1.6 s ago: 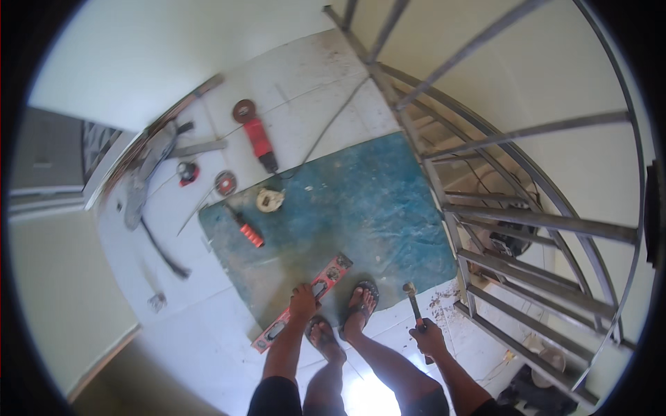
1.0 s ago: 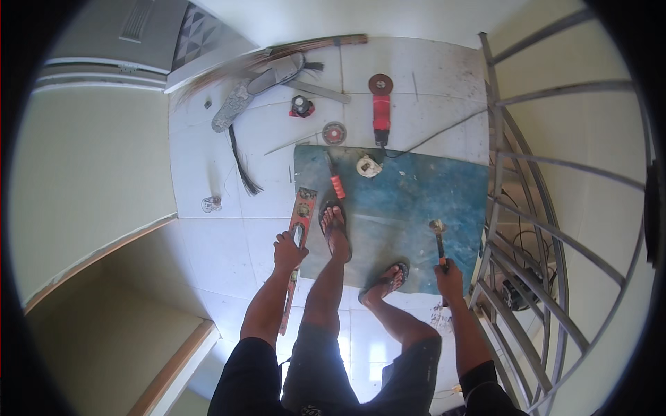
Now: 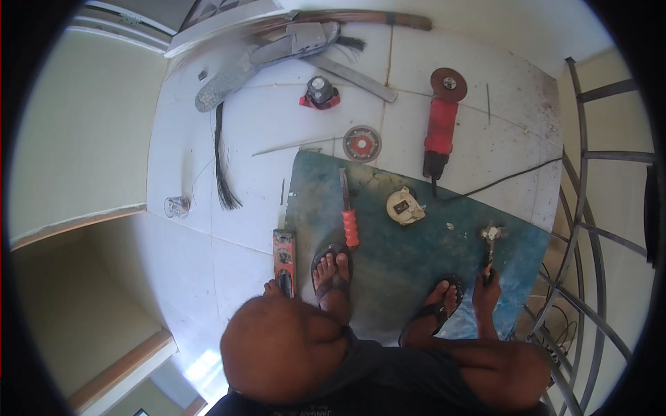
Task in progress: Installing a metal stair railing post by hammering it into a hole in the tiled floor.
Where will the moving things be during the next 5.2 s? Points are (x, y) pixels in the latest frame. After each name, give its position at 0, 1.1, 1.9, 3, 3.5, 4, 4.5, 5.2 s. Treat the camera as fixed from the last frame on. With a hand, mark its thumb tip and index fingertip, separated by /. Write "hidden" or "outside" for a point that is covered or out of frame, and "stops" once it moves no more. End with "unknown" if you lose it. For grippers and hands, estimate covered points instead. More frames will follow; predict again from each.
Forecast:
red spirit level: (284, 272) hidden hidden (397, 298) hidden hidden hidden hidden
hammer with orange and black handle: (490, 258) (491, 256) (512, 254) stops
red angle grinder: (441, 124) (441, 124) (441, 124) (500, 298) (492, 360) hidden hidden (466, 348)
cream tape measure: (404, 206) (404, 206) (405, 201) (467, 85) (462, 70) (449, 58) (455, 65) (455, 65)
left hand: (294, 292)/(277, 281) (317, 175)/(312, 162) (401, 214)/(410, 197) (465, 109)/(464, 64) (457, 87)/(454, 63) (452, 77)/(441, 51) (550, 78)/(552, 80) (569, 62)/(567, 64)
right hand: (481, 275)/(490, 268) (479, 268)/(488, 264) (434, 169)/(460, 159) (483, 332)/(499, 300) (457, 342)/(473, 329) (445, 270)/(454, 264) (471, 241)/(475, 242) (490, 306)/(497, 300)

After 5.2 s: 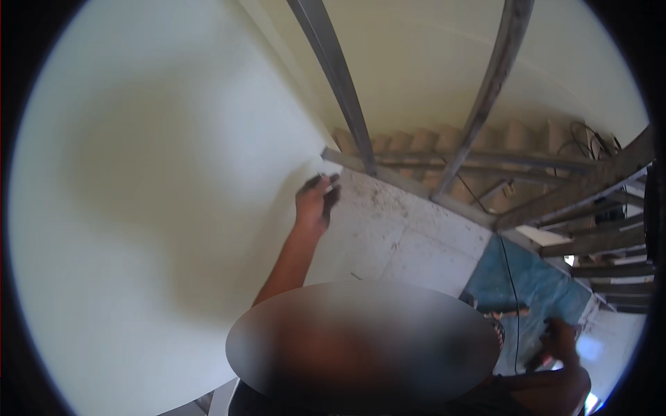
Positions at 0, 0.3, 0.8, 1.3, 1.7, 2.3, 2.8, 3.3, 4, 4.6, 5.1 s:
hammer with orange and black handle: (502, 312) (502, 312) (502, 312) (490, 317) (489, 318) (484, 315) (449, 302) (420, 292) (377, 250) (354, 220) (357, 198)
small metal nail: (322, 177) (329, 185) (338, 170) (337, 168) (336, 173) (335, 166) (335, 166) (337, 165) hidden hidden hidden
left hand: (326, 178)/(328, 176) (333, 184)/(333, 186) (330, 167)/(332, 163) (333, 159)/(333, 155) (334, 171)/(336, 168) (330, 155)/(330, 148) (327, 156)/(329, 151) (328, 158)/(329, 154) (325, 176)/(324, 177) (333, 148)/(330, 151) (334, 151)/(330, 154)
right hand: (519, 342)/(520, 327) (507, 317)/(504, 307) (477, 321)/(481, 299) (485, 321)/(487, 303) (487, 322)/(486, 310) (479, 318)/(480, 305) (442, 299)/(441, 294) (414, 289)/(412, 283) (375, 251)/(375, 239) (353, 235)/(359, 218) (354, 211)/(363, 191)

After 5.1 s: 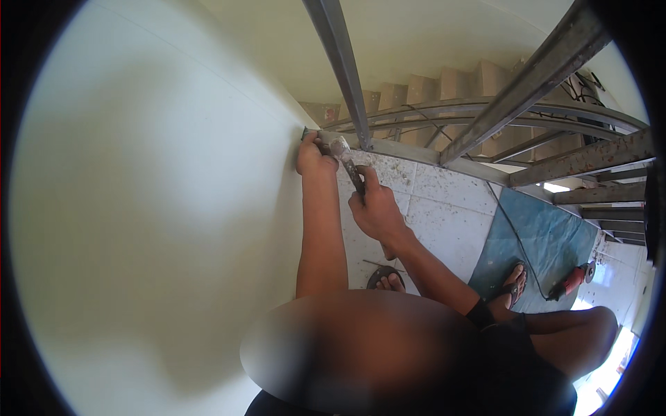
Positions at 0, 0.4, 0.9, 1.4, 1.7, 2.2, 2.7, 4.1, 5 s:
hammer with orange and black handle: (356, 179) (347, 157) (344, 158) (342, 159) (343, 161) (351, 154) (355, 162) (336, 145) (338, 141)
left hand: (313, 130)/(310, 135) (311, 128)/(309, 134) (306, 132)/(306, 135) (305, 131)/(305, 134) (304, 132)/(305, 135) (302, 132)/(320, 135) (310, 127)/(316, 127) (311, 126)/(324, 133) (313, 127)/(326, 131)
right hand: (358, 196)/(362, 171) (344, 161)/(347, 147) (339, 162)/(346, 147) (338, 154)/(342, 144) (341, 153)/(341, 146) (348, 170)/(353, 152) (357, 175)/(361, 155) (329, 146)/(329, 149) (334, 142)/(334, 145)

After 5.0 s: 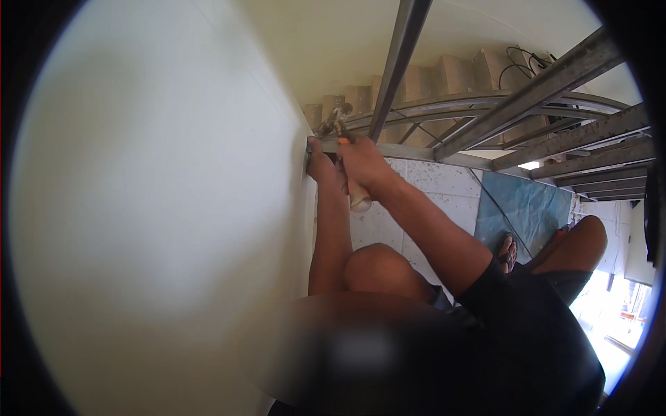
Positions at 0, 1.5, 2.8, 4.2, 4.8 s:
hammer with orange and black handle: (347, 149) (349, 151) (352, 149) (357, 161) (353, 169)
left hand: (311, 137)/(321, 139) (306, 139)/(327, 143) (365, 255)/(348, 243) (366, 253)/(344, 237) (359, 256)/(342, 239)
right hand: (344, 150)/(342, 152) (346, 151)/(343, 154) (345, 149)/(344, 152) (353, 162)/(349, 160) (350, 172)/(347, 166)

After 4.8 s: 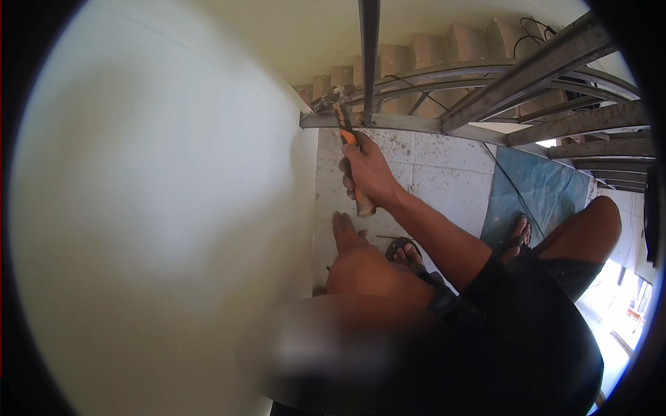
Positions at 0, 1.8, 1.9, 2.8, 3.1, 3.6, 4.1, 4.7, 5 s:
right hand: (346, 147)/(344, 140) (349, 148)/(343, 145) (348, 149)/(342, 149) (348, 153)/(345, 154) (348, 153)/(345, 154) (344, 154)/(342, 157) (347, 152)/(345, 155) stops

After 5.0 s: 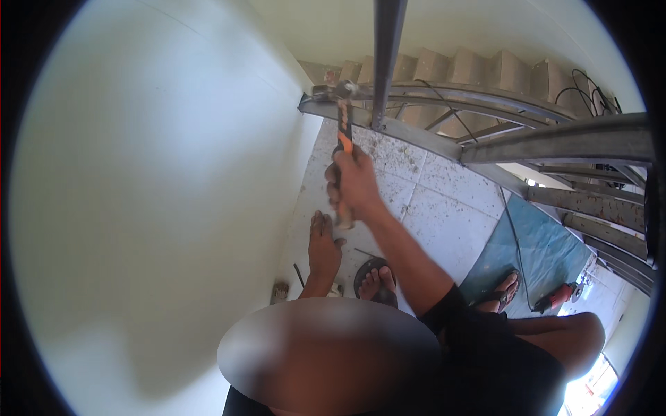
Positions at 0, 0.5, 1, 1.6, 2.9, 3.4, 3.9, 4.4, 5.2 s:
hammer with orange and black handle: (346, 146) (361, 138) (358, 143) (346, 146) (353, 146) (361, 141) (355, 141) (354, 143) (350, 145)

